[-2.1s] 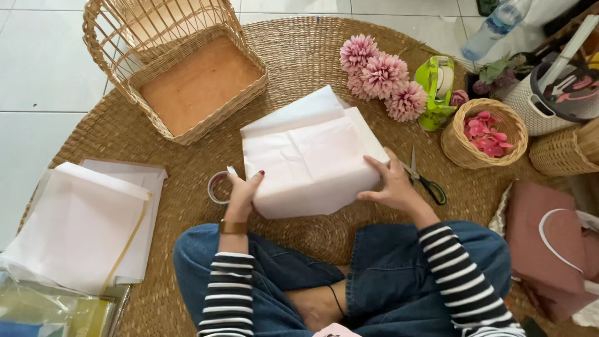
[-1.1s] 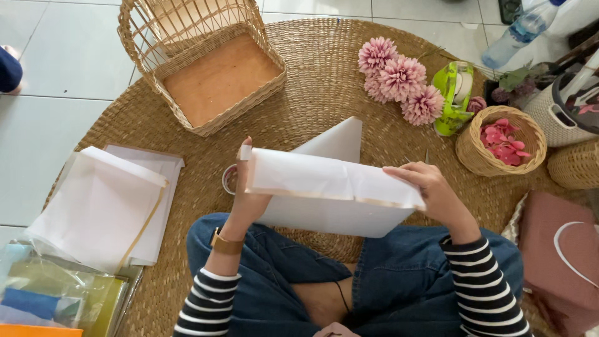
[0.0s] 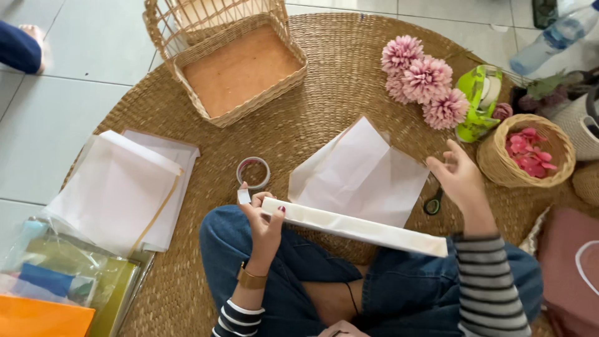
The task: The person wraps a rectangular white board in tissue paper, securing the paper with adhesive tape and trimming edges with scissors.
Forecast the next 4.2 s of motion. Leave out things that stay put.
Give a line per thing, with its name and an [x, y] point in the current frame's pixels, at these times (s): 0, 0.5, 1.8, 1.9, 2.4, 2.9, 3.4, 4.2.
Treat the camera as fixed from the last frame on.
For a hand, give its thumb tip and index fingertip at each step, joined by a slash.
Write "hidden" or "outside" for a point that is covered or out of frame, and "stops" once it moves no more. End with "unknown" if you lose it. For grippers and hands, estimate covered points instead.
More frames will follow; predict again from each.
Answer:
white rectangular foam board: [351, 229] [369, 221] [385, 228] [390, 236] [365, 272] [348, 252] [364, 263] [379, 253]
gold-edged white tissue paper sheet: [358, 178] [358, 178] [358, 178] [358, 178] [358, 178] [358, 164] [371, 205] [392, 202]
small piece of white tape: [243, 196] [265, 206] [352, 199] [372, 212] [424, 145] [423, 125] [446, 199] [482, 166]
left hand: [283, 208]/[245, 184] [300, 214]/[265, 194] [334, 259]/[315, 214] [326, 261]/[324, 240] [270, 283]/[277, 269] [270, 270]/[278, 257] [284, 257]/[288, 239] [299, 258]/[298, 242]
right hand: [427, 159]/[448, 142] [385, 232]/[370, 203] [358, 253]/[357, 204] [381, 269]/[376, 217] [402, 179]/[425, 145] [402, 155]/[422, 128] [443, 244]/[459, 208] [468, 204]/[488, 174]

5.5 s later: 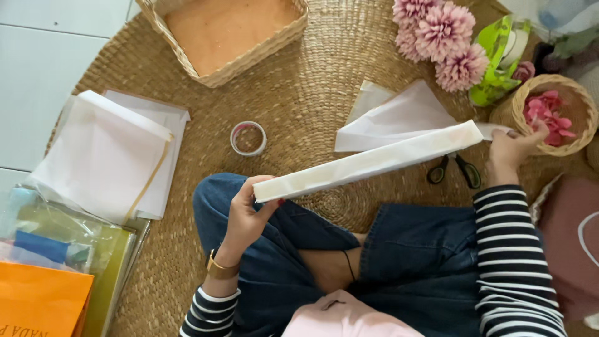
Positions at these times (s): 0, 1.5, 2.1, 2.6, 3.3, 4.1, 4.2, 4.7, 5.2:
white rectangular foam board: [370, 164] [365, 168] [362, 158] [366, 155] [375, 159] [384, 158] [384, 159] [383, 164] [385, 174]
gold-edged white tissue paper sheet: [404, 122] [426, 111] [422, 88] stops
small piece of white tape: hidden [476, 103] [445, 108] [446, 98] [446, 109] [329, 130] [337, 130] [461, 172] [474, 174]
left hand: [280, 198]/[274, 182] [306, 171]/[302, 157] [318, 113]/[311, 105] [315, 115]/[311, 104] [313, 132]/[312, 109] [311, 136]/[311, 113] [312, 136]/[311, 113] [318, 136]/[318, 112] [308, 159]/[310, 139]
right hand: [500, 129]/[534, 120] [467, 124]/[475, 105] [441, 119]/[448, 110] [431, 124]/[451, 98] [438, 150]/[451, 111] [342, 149]/[329, 131] [351, 152]/[340, 134] [456, 206]/[464, 176] [461, 196]/[474, 178]

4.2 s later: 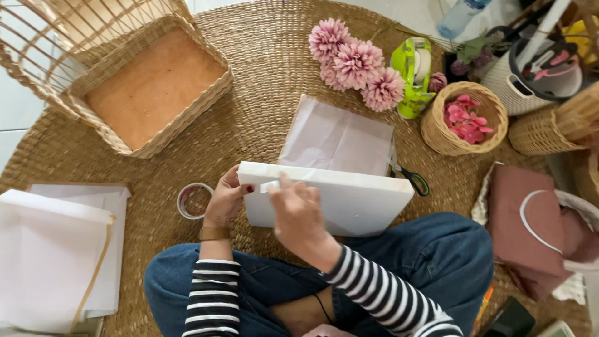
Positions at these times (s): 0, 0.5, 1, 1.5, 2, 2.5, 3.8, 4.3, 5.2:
white rectangular foam board: [326, 198] [326, 203] [324, 219] [320, 221] [320, 223] [296, 269] [306, 261] [275, 204] [299, 211]
gold-edged white tissue paper sheet: [337, 139] [337, 139] [337, 139] [337, 139] [337, 139] [337, 139] [337, 139] [337, 139] [310, 148]
small piece of white tape: [268, 187] [396, 197] [406, 198] [417, 199] [430, 200] hidden [402, 167] [392, 124] [369, 137]
left hand: [255, 186]/[251, 164] [260, 187]/[255, 163] [250, 218]/[248, 198] [245, 232]/[241, 213] [240, 233]/[240, 219] outside [172, 262]/[209, 227] [211, 257]/[195, 232] [225, 221]/[226, 214]
right hand: [287, 205]/[270, 192] [401, 231]/[399, 202] [395, 227]/[401, 209] [348, 236]/[343, 213] [418, 228]/[435, 207] [389, 241]/[401, 207] [380, 210]/[408, 170] [365, 159]/[387, 138] [347, 170]/[369, 140]

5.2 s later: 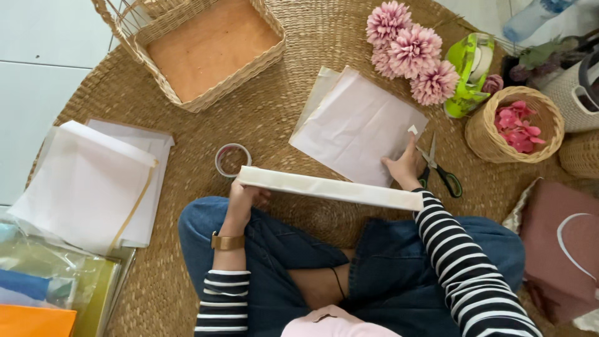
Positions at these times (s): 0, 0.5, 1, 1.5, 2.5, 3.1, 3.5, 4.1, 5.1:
white rectangular foam board: [331, 189] [335, 185] [339, 191] [342, 222] hidden [345, 234] [345, 245] [348, 238] [351, 244]
gold-edged white tissue paper sheet: [358, 126] [363, 127] [363, 125] [291, 211] [301, 252] [349, 255] [389, 123] [383, 208] [336, 221]
small piece of white tape: [413, 130] [416, 129] [425, 107] [397, 147] [406, 130] hidden hidden [507, 214] hidden
left hand: [260, 185]/[262, 178] [264, 185]/[266, 172] [268, 186]/[267, 175] [278, 212]/[276, 191] [250, 242]/[269, 231] [267, 253]/[272, 242] [262, 263]/[267, 252] [270, 262]/[277, 247] [266, 267]/[288, 253]
right hand: [383, 159]/[412, 133] [384, 161]/[414, 131] [394, 143]/[425, 111] [400, 196]/[400, 152] [428, 187]/[432, 166] [449, 241]/[442, 217] [416, 62]/[449, 58] [485, 238]/[492, 212] [421, 250]/[414, 221]

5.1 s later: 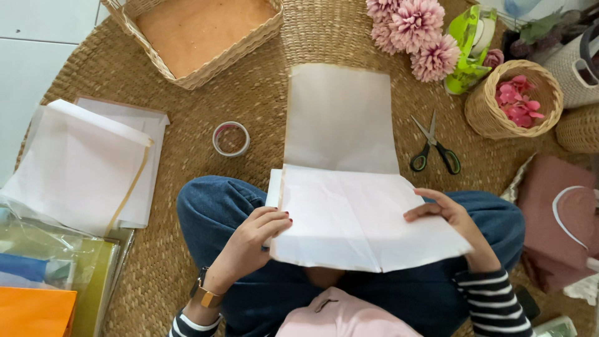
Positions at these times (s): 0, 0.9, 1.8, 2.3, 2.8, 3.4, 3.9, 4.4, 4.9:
white rectangular foam board: [354, 213] [355, 208] [352, 207] [346, 197] [346, 193] [351, 185] [349, 183] [359, 178] [359, 179]
gold-edged white tissue paper sheet: [346, 175] [348, 181] [340, 183] [338, 174] [336, 169] [339, 160] stops
small piece of white tape: hidden [450, 208] [359, 250] [419, 192] [425, 193] [422, 172] [422, 177] [427, 170] [443, 159]
left hand: [269, 238]/[291, 223] [284, 229]/[289, 214] [275, 224]/[286, 212] [278, 211]/[284, 193] [279, 205]/[283, 174] [283, 171]/[293, 174] [276, 162]/[290, 164] [285, 186]/[296, 158] [299, 183]/[301, 165]
right hand: [422, 219]/[415, 192] [465, 239]/[456, 212] [377, 276]/[357, 257] [419, 262]/[422, 198] [431, 214]/[424, 198] [434, 192]/[420, 177] [436, 195]/[422, 184] [441, 196]/[426, 177] [441, 185]/[444, 164]

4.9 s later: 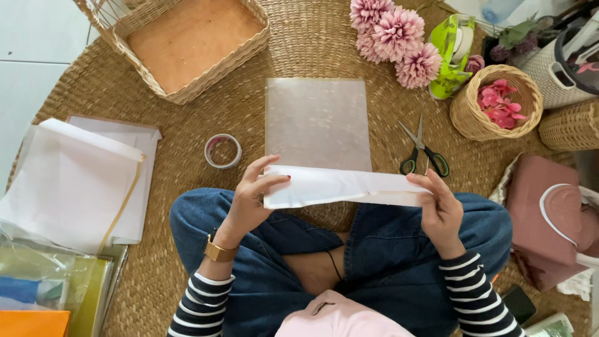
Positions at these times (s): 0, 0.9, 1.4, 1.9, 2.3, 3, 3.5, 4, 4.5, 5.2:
white rectangular foam board: [346, 188] [346, 207] [352, 204] [355, 182] [351, 185] [353, 184] [353, 184] [354, 178] [354, 176] [351, 183]
gold-edged white tissue paper sheet: [326, 167] [326, 172] [326, 166] [327, 158] [325, 160] [326, 160] [329, 158] stops
small piece of white tape: [427, 166] [447, 175] [433, 188] [439, 157] [429, 160] [440, 158] [457, 154] [453, 154] [452, 154] [458, 153]
left hand: [288, 194]/[289, 177] [268, 179]/[282, 179] [271, 183]/[289, 180] [270, 179]/[292, 178] [309, 225]/[298, 181] [299, 199]/[298, 181] [297, 197]/[300, 180] [293, 189]/[296, 171] [292, 184]/[300, 171] [388, 199]/[401, 180]
right hand: [426, 191]/[428, 170] [434, 206]/[445, 182] [414, 213]/[435, 195] [427, 175]/[442, 162] [425, 175]/[434, 164] [428, 177]/[443, 164] [434, 177]/[461, 158] [429, 176]/[454, 160] [431, 175]/[454, 160] [431, 175]/[461, 157]

